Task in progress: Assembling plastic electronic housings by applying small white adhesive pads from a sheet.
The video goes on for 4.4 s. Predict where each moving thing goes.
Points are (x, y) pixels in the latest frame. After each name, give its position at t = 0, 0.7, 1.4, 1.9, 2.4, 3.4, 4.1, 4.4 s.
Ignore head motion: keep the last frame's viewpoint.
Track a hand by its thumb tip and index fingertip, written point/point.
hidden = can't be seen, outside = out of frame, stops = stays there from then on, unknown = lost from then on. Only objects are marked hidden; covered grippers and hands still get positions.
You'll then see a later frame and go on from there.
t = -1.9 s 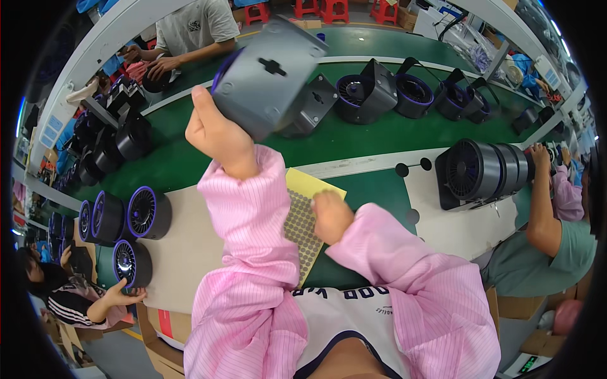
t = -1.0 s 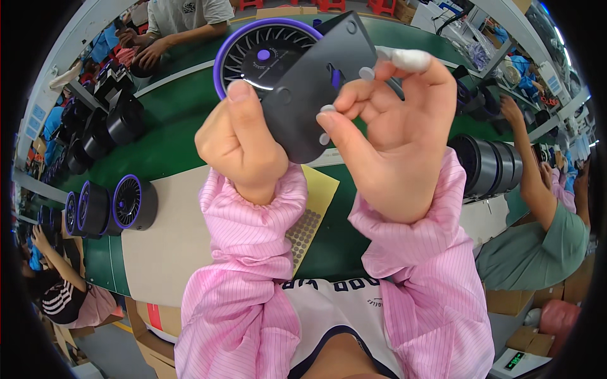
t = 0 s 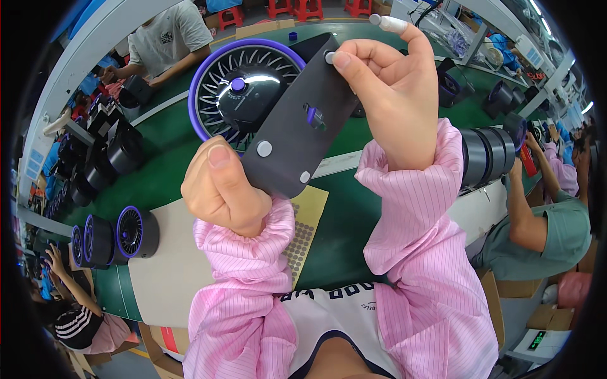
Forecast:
black and purple fan with stand: (275, 106) (275, 105) (230, 97) (308, 104) stops
black and purple fan with stand: hidden hidden (190, 102) (190, 102) (192, 92) (208, 130) (226, 117) (254, 111)
yellow sheet of adhesive pads: (303, 232) (303, 232) (293, 227) (283, 234) (282, 230) (294, 224) stops
left hand: (213, 147)/(242, 172) (169, 161)/(219, 182) (201, 93)/(218, 100) (184, 89)/(174, 85) (151, 107)/(174, 107) (147, 158)/(211, 156) (184, 147)/(231, 156) (177, 164)/(235, 165)
right hand: (338, 58)/(375, 26) (359, 103)/(356, 99) (302, 219)/(308, 208) (300, 228)/(302, 223) (295, 224)/(296, 221) (274, 166)/(295, 96) (259, 133)/(295, 58) (326, 56)/(362, 23)

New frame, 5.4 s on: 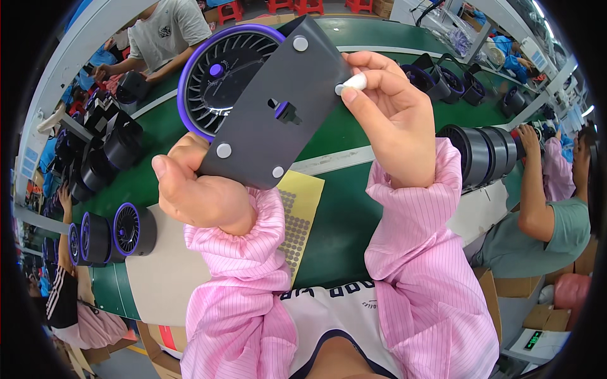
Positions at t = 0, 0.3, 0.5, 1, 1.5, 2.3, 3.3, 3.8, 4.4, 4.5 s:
black and purple fan with stand: (264, 99) (249, 96) (195, 107) (251, 107) (305, 93) stops
black and purple fan with stand: hidden hidden hidden hidden (175, 104) (225, 128) (259, 101) (315, 93) (311, 92) (315, 89)
yellow sheet of adhesive pads: (298, 223) (298, 223) (289, 220) (292, 221) (267, 236) (302, 230) stops
left hand: (152, 165)/(214, 170) (148, 152)/(204, 148) (166, 103)/(197, 107) (253, 90)/(258, 104) (167, 98)/(166, 99) (177, 126)/(222, 115) (232, 134)/(250, 150) (232, 146)/(247, 167) (181, 153)/(226, 164) (181, 152)/(227, 164)
right hand: (346, 95)/(345, 90) (337, 91)/(367, 73) (290, 215)/(300, 201) (294, 224)/(295, 220) (292, 222)/(293, 222) (306, 170)/(353, 92) (300, 125)/(351, 37) (366, 52)/(394, 20) (372, 88)/(371, 88) (372, 91)/(372, 90)

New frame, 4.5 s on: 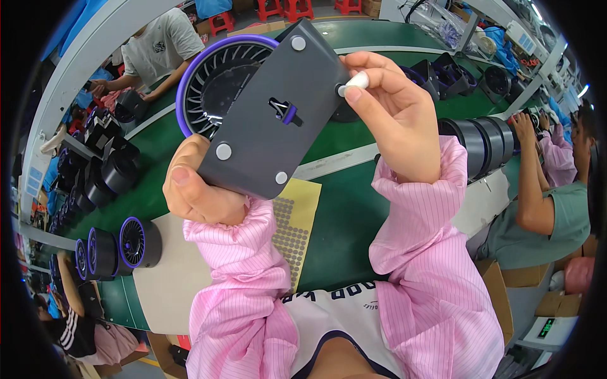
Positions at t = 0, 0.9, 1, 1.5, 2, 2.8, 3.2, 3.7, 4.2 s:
black and purple fan with stand: (263, 104) (233, 115) (329, 102) stops
black and purple fan with stand: hidden hidden hidden (172, 114) (188, 104) (195, 127) (217, 126) (237, 117) (281, 103)
yellow sheet of adhesive pads: (295, 230) (291, 223) (284, 223) (270, 241) (293, 236) stops
left hand: (173, 166)/(218, 174) (237, 104)/(249, 110) (204, 107)/(220, 113) (150, 124)/(148, 125) (154, 112)/(175, 111) (199, 137)/(233, 158) (177, 136)/(220, 162) (177, 136)/(221, 152) (177, 156)/(222, 175)
right hand: (349, 93)/(349, 92) (292, 236)/(293, 228) (291, 234)/(293, 230) (294, 232)/(292, 227) (303, 195)/(297, 159) (270, 137)/(318, 43) (294, 157)/(335, 78) (297, 160)/(331, 86) (333, 55)/(362, 21)

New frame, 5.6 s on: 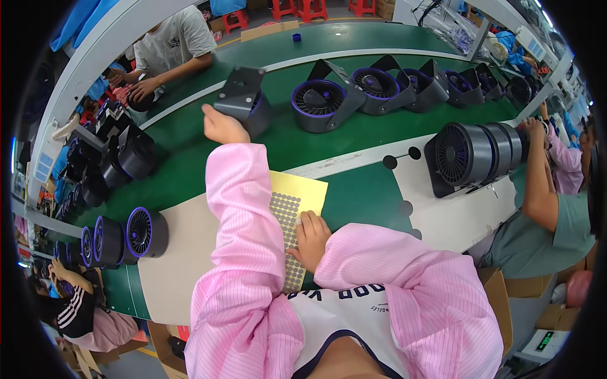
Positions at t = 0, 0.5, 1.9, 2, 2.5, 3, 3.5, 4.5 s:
black and purple fan with stand: (243, 101) (274, 117) stops
black and purple fan with stand: hidden hidden (150, 144) (150, 144) (150, 144) (150, 144) (150, 144) (270, 93)
yellow sheet of adhesive pads: (292, 226) (307, 229) (307, 226) (308, 226) (308, 230) (311, 227) (308, 225) (315, 225)
left hand: (205, 105)/(224, 105) (275, 153)/(257, 140) (318, 251)/(307, 206) (320, 251)/(308, 207) (334, 257)/(323, 217) (333, 255)/(325, 215) (323, 259)/(320, 227) (222, 100)/(246, 120)
right hand: (290, 250)/(300, 222) (311, 213)/(301, 190) (317, 202)/(310, 198) (318, 201)/(310, 198) (342, 172)/(342, 170) (338, 173)/(335, 157) (335, 189)/(334, 167) (296, 122)/(348, 44)

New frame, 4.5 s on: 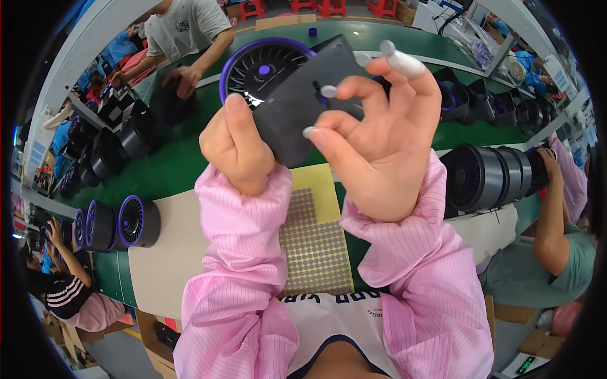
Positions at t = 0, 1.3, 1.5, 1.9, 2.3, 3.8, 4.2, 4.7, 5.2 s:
black and purple fan with stand: (289, 95) (301, 106) (316, 113) (318, 112) (308, 107) (305, 103) stops
left hand: (230, 97)/(257, 122) (229, 111)/(264, 131) (225, 126)/(257, 157) (231, 137)/(258, 172) (192, 145)/(237, 132) (249, 121)/(255, 119) (270, 142)/(272, 142) (277, 143)/(277, 142) (277, 145)/(277, 143)
right hand: (320, 138)/(398, 53) (340, 142)/(387, 80) (384, 74)/(417, 38) (378, 71)/(413, 40) (388, 112)/(387, 107) (330, 229)/(327, 225) (328, 227)/(327, 224) (336, 211)/(336, 194) (337, 212)/(337, 192)

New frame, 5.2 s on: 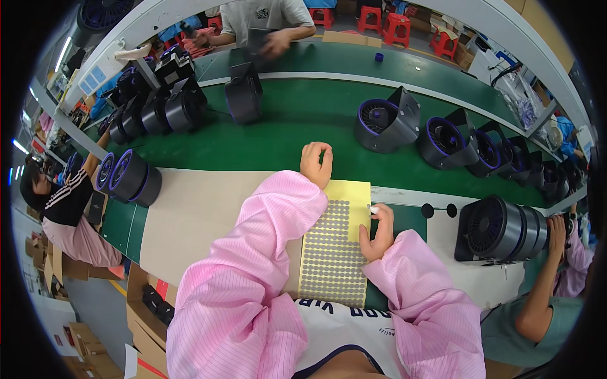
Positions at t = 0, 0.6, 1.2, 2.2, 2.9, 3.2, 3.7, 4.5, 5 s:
black and purple fan with stand: hidden (338, 75) (326, 85) (393, 135) (390, 131) (393, 136) (400, 137) (385, 127) (390, 116)
yellow sheet of adhesive pads: (335, 244) (335, 244) (335, 244) (335, 244) (335, 244) (335, 244) (335, 244) (335, 244) (345, 258)
left hand: (328, 152)/(328, 150) (347, 90)/(328, 69) (320, 74)/(322, 73) (362, 131)/(356, 164) (332, 111)/(344, 151) (330, 127)/(332, 161) (334, 130)/(336, 166) (313, 113)/(330, 140) (377, 94)/(379, 106)
right hand: (366, 227)/(372, 208) (363, 226)/(372, 207) (371, 218)/(384, 198) (408, 158)/(482, 124) (401, 184)/(452, 143) (453, 130)/(489, 108) (458, 123)/(485, 113) (446, 144)/(480, 136) (343, 256)/(348, 246)

